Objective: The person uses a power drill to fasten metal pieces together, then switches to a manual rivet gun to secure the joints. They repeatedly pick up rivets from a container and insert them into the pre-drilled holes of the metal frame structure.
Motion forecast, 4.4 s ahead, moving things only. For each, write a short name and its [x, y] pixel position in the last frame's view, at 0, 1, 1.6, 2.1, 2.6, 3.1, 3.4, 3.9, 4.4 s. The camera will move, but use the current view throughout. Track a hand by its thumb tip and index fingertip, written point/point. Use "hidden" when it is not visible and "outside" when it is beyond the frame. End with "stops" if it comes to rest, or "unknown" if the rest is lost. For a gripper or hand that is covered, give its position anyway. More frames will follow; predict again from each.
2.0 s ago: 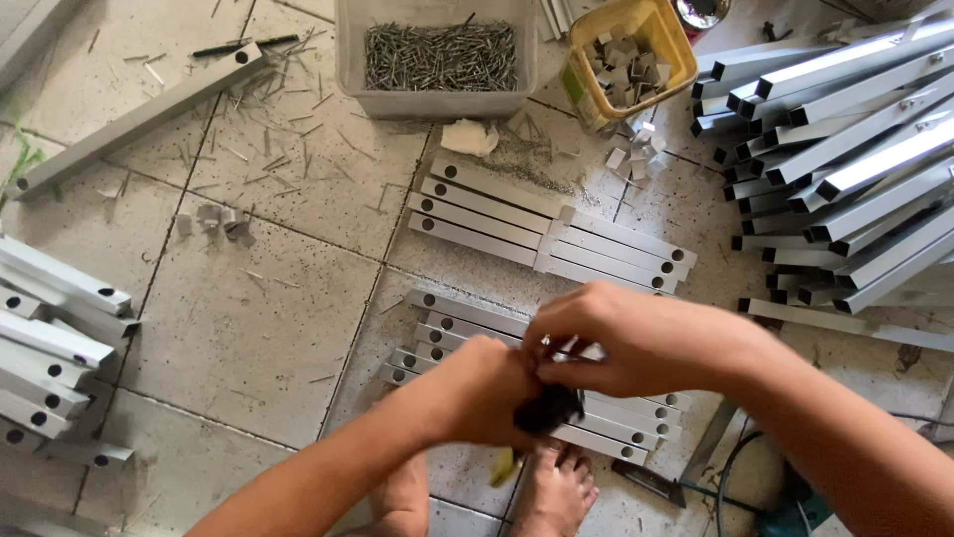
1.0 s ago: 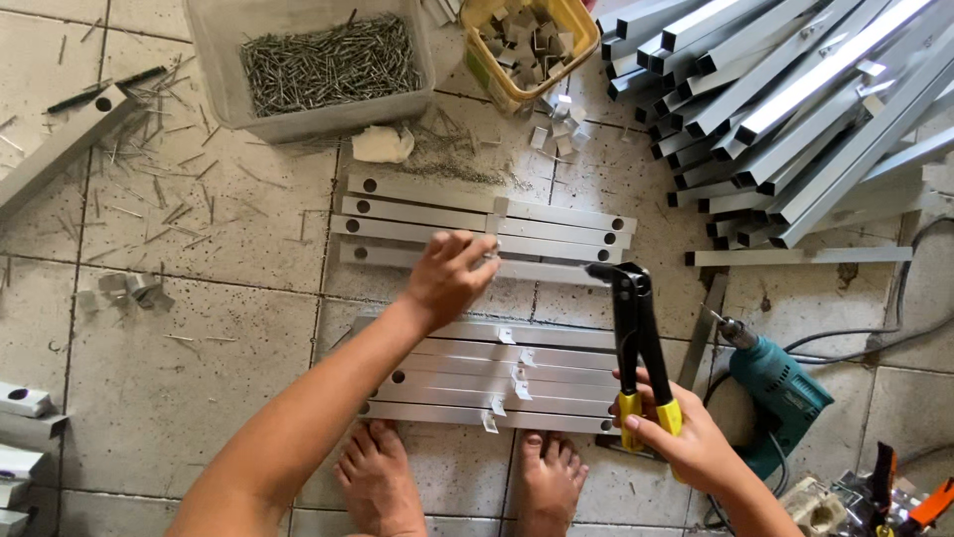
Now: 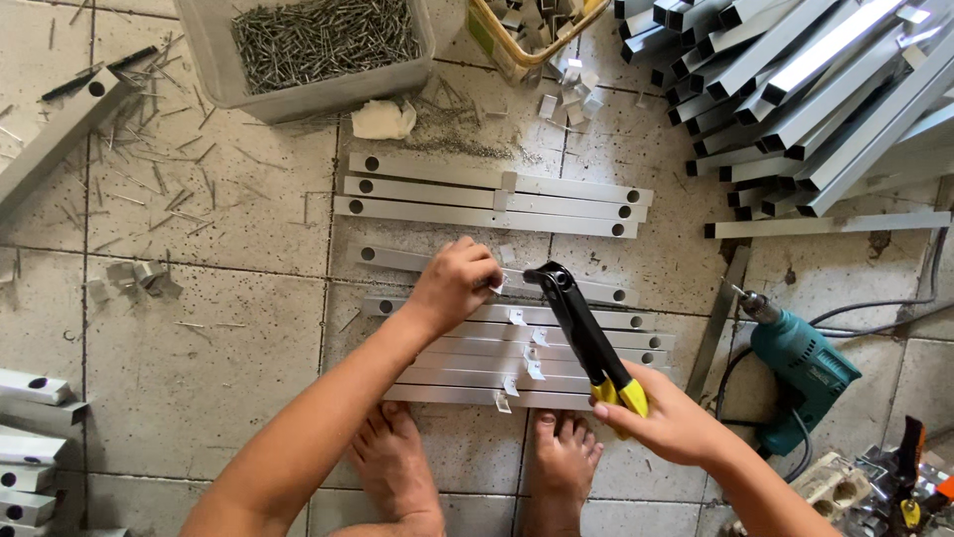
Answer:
black rivet gun with yellow grips: [584, 337] [550, 317] [547, 321] [535, 320] [547, 328] [544, 326] [545, 327] [547, 332] [554, 314]
left hand: [494, 285]/[494, 284] [495, 287]/[483, 276] [470, 294]/[462, 289] [502, 257]/[531, 286] [505, 261]/[531, 291] [493, 263]/[533, 288] [495, 266]/[532, 287] [492, 266]/[528, 291] [573, 340]/[529, 320]
right hand: [592, 407]/[613, 405] [576, 357]/[591, 381] [554, 383]/[566, 358] [545, 387]/[561, 390] [554, 396]/[582, 393] [552, 402]/[572, 383] [557, 392]/[575, 384] [570, 391]/[577, 389] [643, 420]/[685, 430]

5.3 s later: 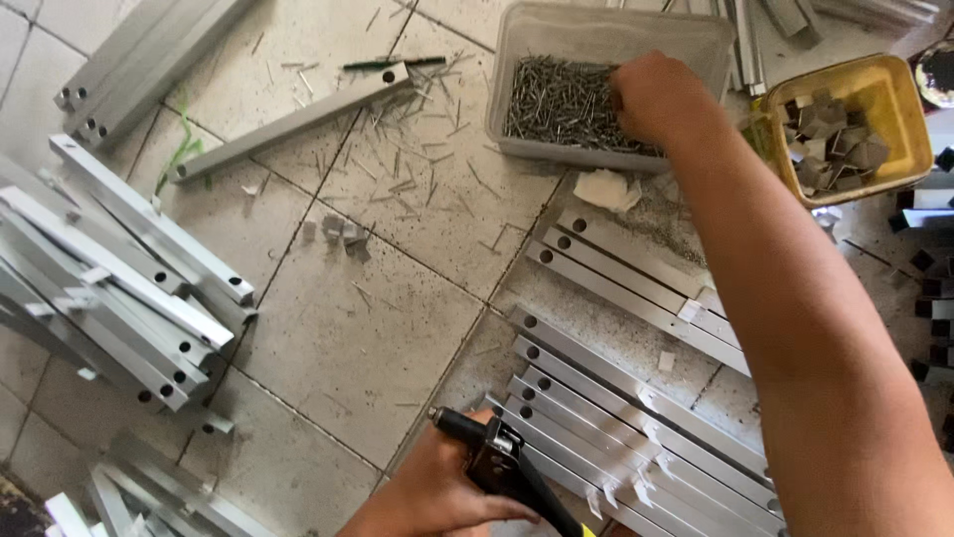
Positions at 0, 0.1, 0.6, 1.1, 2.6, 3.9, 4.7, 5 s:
black rivet gun with yellow grips: [510, 468] [516, 472] [573, 521] outside [774, 477] [764, 463] [727, 413] [719, 390]
small metal angle bracket: hidden hidden hidden hidden hidden [670, 350] [676, 324] [673, 318]
left hand: [535, 520]/[508, 462] [543, 526]/[525, 466] outside/[578, 517] outside [653, 356]/[643, 368] [666, 354]/[668, 350] [667, 326]/[686, 314] [677, 330]/[689, 307]
right hand: [633, 113]/[626, 115] [630, 116]/[635, 111] [631, 397]/[622, 418] outside outside/[743, 525] outside/[734, 528] [754, 469]/[724, 480] [750, 454]/[741, 431]

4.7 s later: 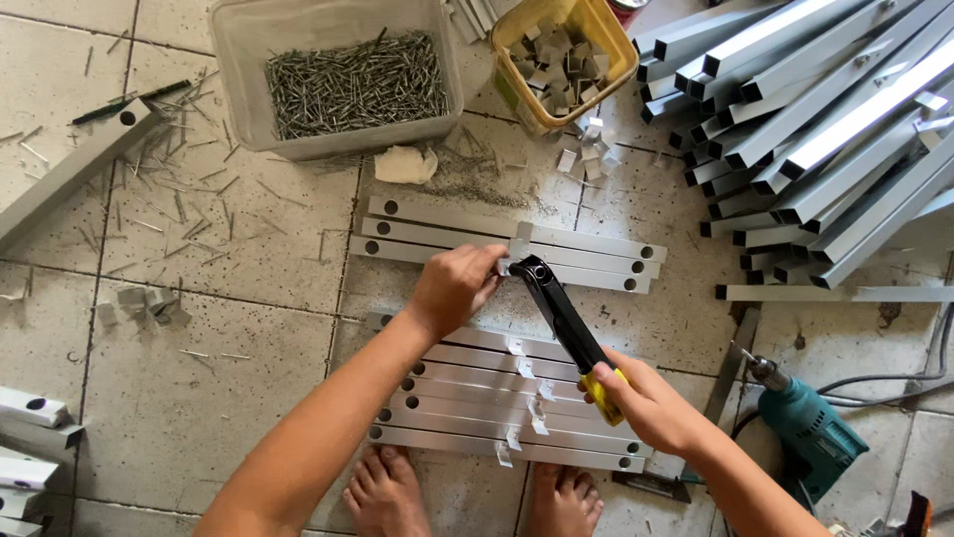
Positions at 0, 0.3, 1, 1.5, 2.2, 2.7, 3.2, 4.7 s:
black rivet gun with yellow grips: [566, 328] [552, 311] [570, 358] [568, 354] [580, 373] [579, 370] [572, 364] [370, 448]
aluminum tube with end holes: [501, 265] [500, 267] [508, 305] [513, 316] stops
small metal angle bracket: [504, 267] [499, 263] [513, 308] [518, 329] stops
left hand: [500, 271]/[506, 255] [507, 272]/[507, 248] [504, 316]/[516, 260] [495, 324]/[510, 268] [519, 306]/[555, 325] [510, 304]/[550, 325] [509, 301]/[555, 328] [401, 471]/[359, 444]
right hand: [596, 368]/[584, 387] [582, 357]/[586, 339] [572, 423]/[593, 423] [571, 420]/[587, 397] [623, 446]/[629, 368] [634, 438]/[628, 402] [602, 445]/[611, 421] [382, 112]/[385, 108]

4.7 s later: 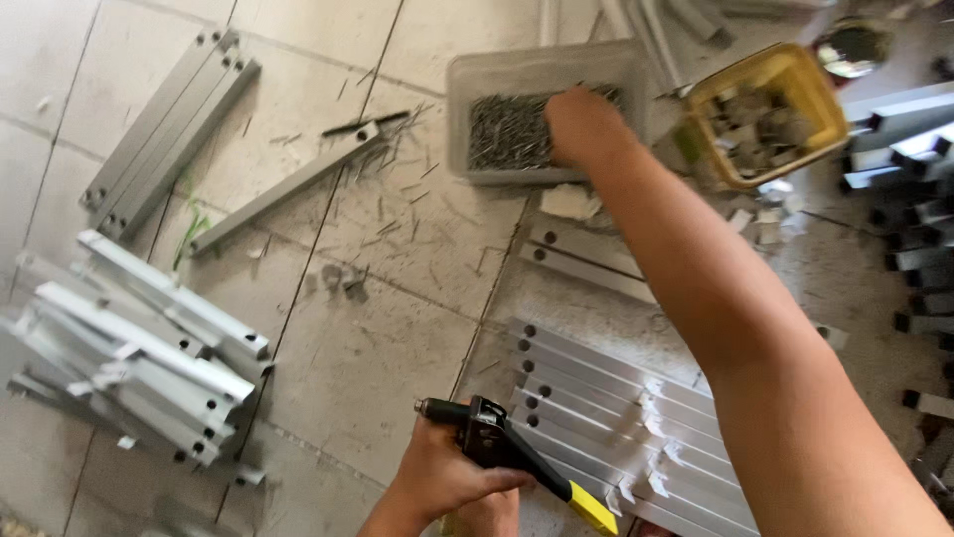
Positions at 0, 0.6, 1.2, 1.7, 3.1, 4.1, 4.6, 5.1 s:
black rivet gun with yellow grips: [507, 447] [528, 452] [582, 506] [546, 510] [640, 513] [788, 459] [743, 451] [732, 447]
aluminum tube with end holes: [634, 291] [634, 291] [634, 291] [634, 291] [634, 291] [661, 298] [652, 345] [660, 348]
left hand: [531, 477]/[497, 440] [557, 500]/[546, 437] outside/[569, 504] outside/[529, 506] outside/[609, 501] [654, 309]/[666, 289] [645, 363]/[656, 344] [652, 354]/[656, 351]
right hand: [564, 152]/[569, 150] [537, 112]/[538, 117] [616, 164]/[603, 172] [589, 154]/[600, 157] [646, 500]/[633, 496] outside/[753, 511] outside/[727, 502] [766, 526]/[730, 521]

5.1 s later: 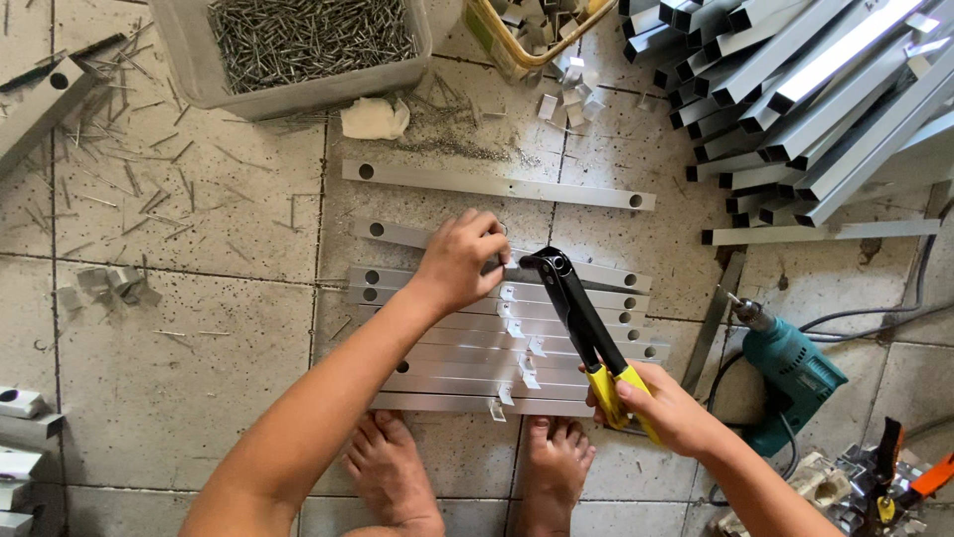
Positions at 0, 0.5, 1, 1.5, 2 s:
black rivet gun with yellow grips: [581, 328] [571, 320] [569, 306] [561, 326] [558, 323]
left hand: [498, 265]/[500, 261] [505, 270]/[497, 261] [496, 275]/[496, 275] [529, 253]/[557, 285] [511, 249]/[548, 285]
right hand: [617, 387]/[593, 392] [609, 367]/[594, 384] [575, 363]/[596, 366] [560, 397]/[573, 391] [563, 384]/[583, 391]

